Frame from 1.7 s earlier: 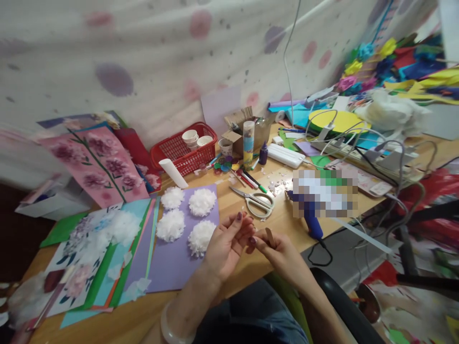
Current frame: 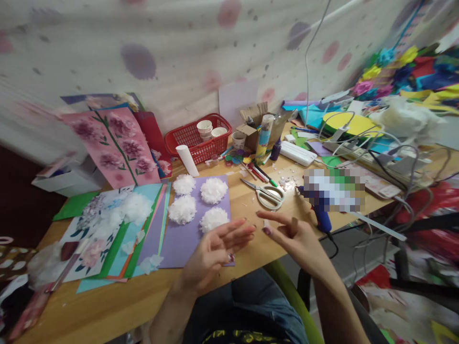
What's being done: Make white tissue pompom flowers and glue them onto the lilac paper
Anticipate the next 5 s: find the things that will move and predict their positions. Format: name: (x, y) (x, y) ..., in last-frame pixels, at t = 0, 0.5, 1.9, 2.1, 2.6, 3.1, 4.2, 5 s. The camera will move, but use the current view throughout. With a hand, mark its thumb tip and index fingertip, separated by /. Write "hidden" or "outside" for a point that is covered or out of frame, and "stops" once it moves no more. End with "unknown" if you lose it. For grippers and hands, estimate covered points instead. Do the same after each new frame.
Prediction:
pointed wooden craft stick: (293, 226) hidden (281, 235) (275, 235) (281, 232) hidden (277, 229) (230, 199)
left hand: (235, 263)/(246, 222) (246, 223)/(250, 210) (255, 239)/(255, 221) (262, 246)/(262, 225) (234, 218)/(240, 222) (247, 222)/(249, 214) (321, 306)/(319, 313) (244, 259)/(258, 258)
right hand: (261, 227)/(257, 213) (272, 226)/(272, 230) (254, 230)/(254, 232) (254, 220)/(253, 240) (270, 210)/(249, 232) (286, 201)/(260, 205) (280, 206)/(262, 225) (237, 182)/(238, 199)

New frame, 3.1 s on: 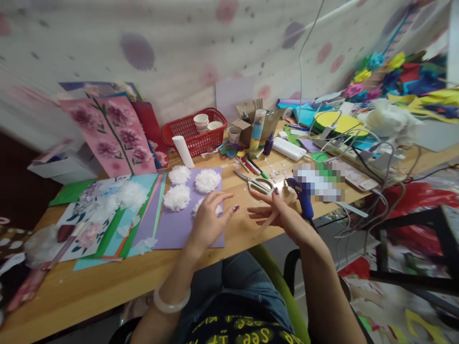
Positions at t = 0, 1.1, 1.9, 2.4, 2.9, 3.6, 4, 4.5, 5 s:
pointed wooden craft stick: hidden (263, 212) (220, 181) hidden hidden (226, 232) (219, 227) (215, 227) (243, 232)
small white tissue piece: hidden hidden hidden hidden (142, 229) (200, 220) hidden hidden hidden
left hand: (236, 206)/(238, 199) (292, 269)/(290, 275) (230, 235)/(245, 238) (102, 238)/(98, 234) (131, 236)/(134, 235) (198, 218)/(201, 218) (193, 224)/(190, 208) (194, 227)/(190, 209) (130, 223)/(131, 214)
right hand: (272, 186)/(250, 193) (265, 191)/(250, 210) (226, 166)/(227, 181) unknown

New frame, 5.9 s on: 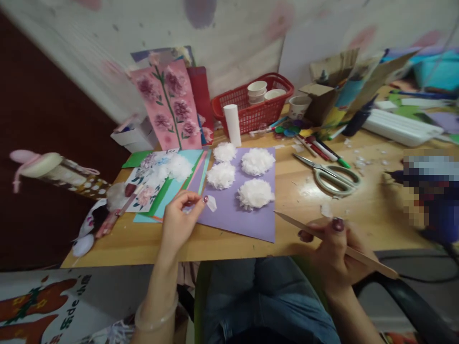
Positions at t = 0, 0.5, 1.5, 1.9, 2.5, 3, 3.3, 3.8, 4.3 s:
pointed wooden craft stick: (337, 245) (316, 242) (321, 228) (307, 219) (296, 209) (297, 216) (313, 221) (302, 215) (291, 211)
small white tissue piece: (211, 203) (265, 209) (267, 208) hidden hidden hidden hidden hidden hidden
left hand: (205, 198)/(201, 202) (258, 204)/(254, 210) (241, 218)/(243, 215) (241, 220)/(245, 219) (241, 219)/(246, 217) (242, 221)/(246, 225) stops
right hand: (333, 221)/(308, 228) (307, 220)/(294, 235) (311, 204)/(299, 220) (300, 201)/(291, 216) (288, 194)/(284, 208) (287, 200)/(284, 214) (307, 201)/(295, 214) (295, 198)/(287, 212) (282, 196)/(279, 212)

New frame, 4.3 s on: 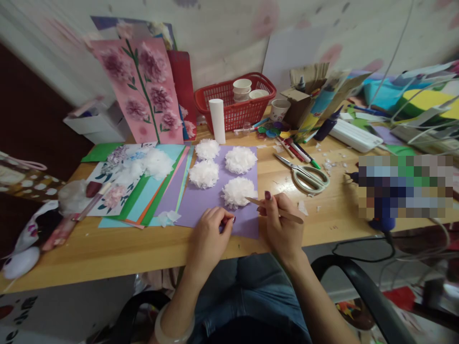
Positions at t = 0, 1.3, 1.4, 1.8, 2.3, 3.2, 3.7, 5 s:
pointed wooden craft stick: (274, 209) (320, 219) (320, 219) (320, 220) (318, 220) (289, 234) (273, 217) (297, 221)
small white tissue piece: hidden hidden hidden hidden (131, 172) (241, 199) hidden hidden
left hand: (228, 220)/(231, 224) (144, 171)/(140, 159) (147, 172)/(141, 161) (155, 185)/(149, 174) (137, 187)/(132, 170) (233, 209)/(238, 191) (227, 204)/(230, 188) (149, 192)/(149, 184)
right hand: (267, 195)/(263, 210) (328, 192)/(302, 215) (327, 194)/(301, 215) (325, 195)/(302, 216) (320, 193)/(300, 215) (277, 220)/(264, 223) (265, 208)/(255, 208) (291, 204)/(274, 210)

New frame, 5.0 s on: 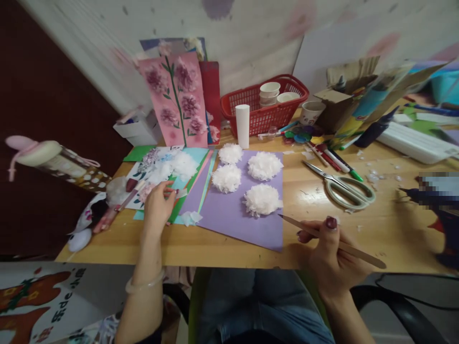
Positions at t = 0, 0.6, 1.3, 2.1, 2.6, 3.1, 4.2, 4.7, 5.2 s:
pointed wooden craft stick: (332, 241) (335, 241) (337, 244) (313, 236) (306, 232) (311, 233) (314, 231) (302, 219) (341, 235)
small white tissue piece: (181, 193) (184, 192) (241, 219) (262, 214) hidden hidden hidden hidden hidden
left hand: (175, 192)/(176, 185) (180, 193)/(176, 193) (233, 214)/(230, 213) (249, 218)/(250, 212) (248, 221)/(250, 221) (249, 221)/(250, 221) (249, 221)/(251, 222) (248, 221)/(251, 223) (217, 201)/(218, 203)
right hand: (325, 220)/(302, 224) (327, 223)/(305, 227) (333, 225)/(306, 231) (301, 221)/(286, 222) (298, 217)/(284, 219) (302, 220)/(286, 219) (308, 215)/(289, 216) (296, 205)/(279, 208) (337, 215)/(307, 217)

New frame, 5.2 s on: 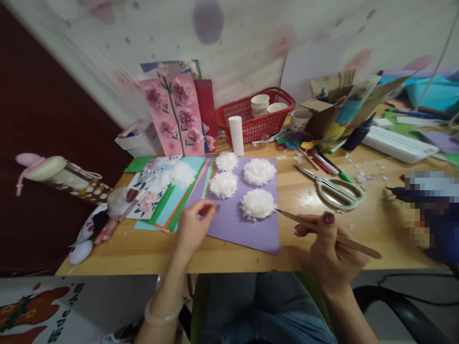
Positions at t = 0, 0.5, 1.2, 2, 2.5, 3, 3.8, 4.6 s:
pointed wooden craft stick: (328, 233) (327, 233) (329, 234) (329, 235) (301, 244) (295, 232) (286, 228) (322, 237)
small white tissue piece: hidden hidden (207, 199) (208, 201) (259, 215) (257, 211) hidden hidden
left hand: (214, 207)/(215, 209) (186, 175)/(185, 164) (204, 201)/(205, 191) (201, 202)/(205, 202) (258, 218)/(262, 216) (256, 213)/(261, 206) (244, 225)/(240, 201) (199, 209)/(199, 200)
right hand: (322, 214)/(298, 218) (318, 217)/(297, 219) (323, 216)/(300, 220) (324, 217)/(299, 222) (295, 232)/(277, 233) (287, 221)/(273, 222) (278, 217)/(267, 216) (315, 221)/(296, 222)

